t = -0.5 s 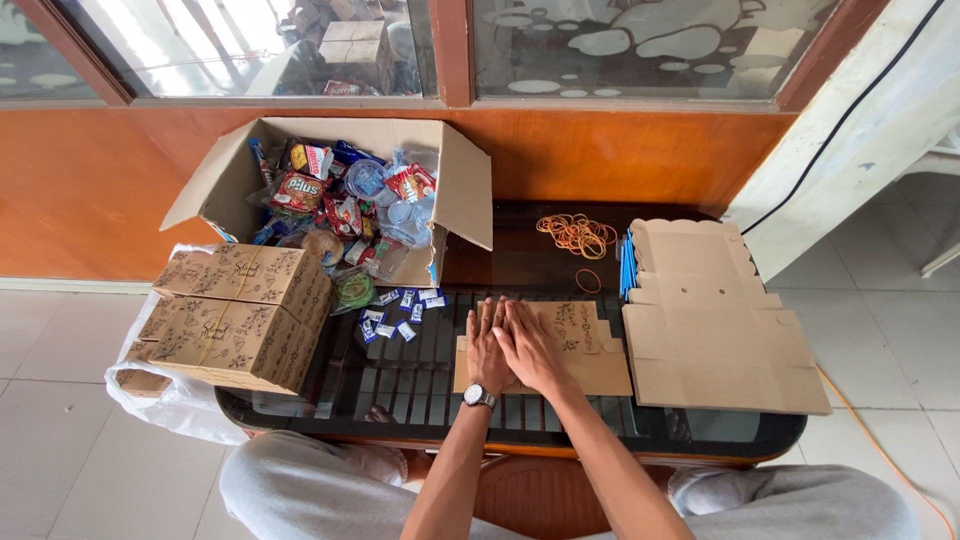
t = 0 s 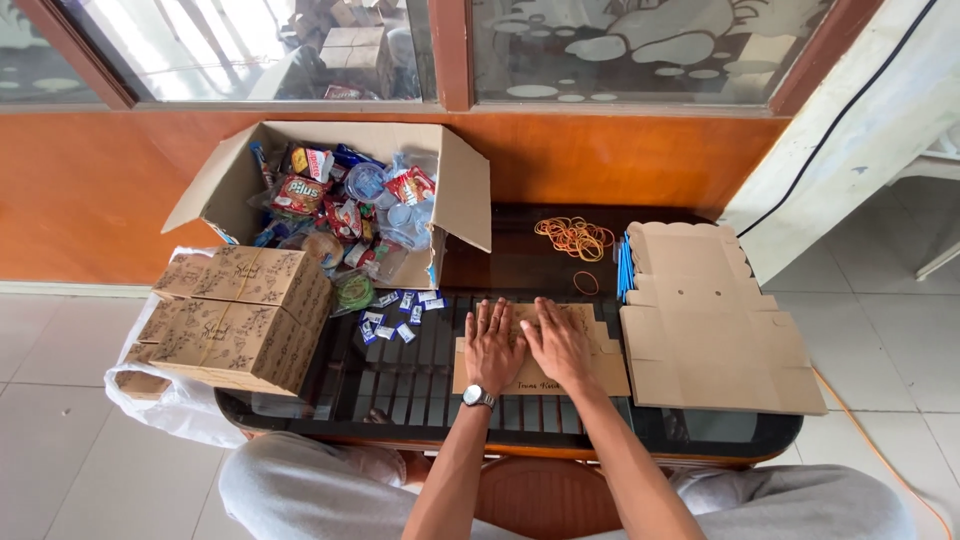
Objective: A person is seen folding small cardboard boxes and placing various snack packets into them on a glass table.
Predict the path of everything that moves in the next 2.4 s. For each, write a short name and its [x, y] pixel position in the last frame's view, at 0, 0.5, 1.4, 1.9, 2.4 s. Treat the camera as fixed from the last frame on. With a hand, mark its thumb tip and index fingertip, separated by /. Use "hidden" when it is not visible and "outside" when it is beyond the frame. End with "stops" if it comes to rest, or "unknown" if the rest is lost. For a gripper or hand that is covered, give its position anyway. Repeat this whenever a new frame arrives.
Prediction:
left hand: [522, 336]/[510, 304] [526, 334]/[513, 303] [523, 323]/[511, 303] [492, 328]/[482, 307] [533, 384]/[532, 350]
right hand: [522, 324]/[537, 299] [561, 325]/[581, 299] [558, 326]/[579, 300] [529, 363]/[545, 321] [556, 337]/[552, 314]

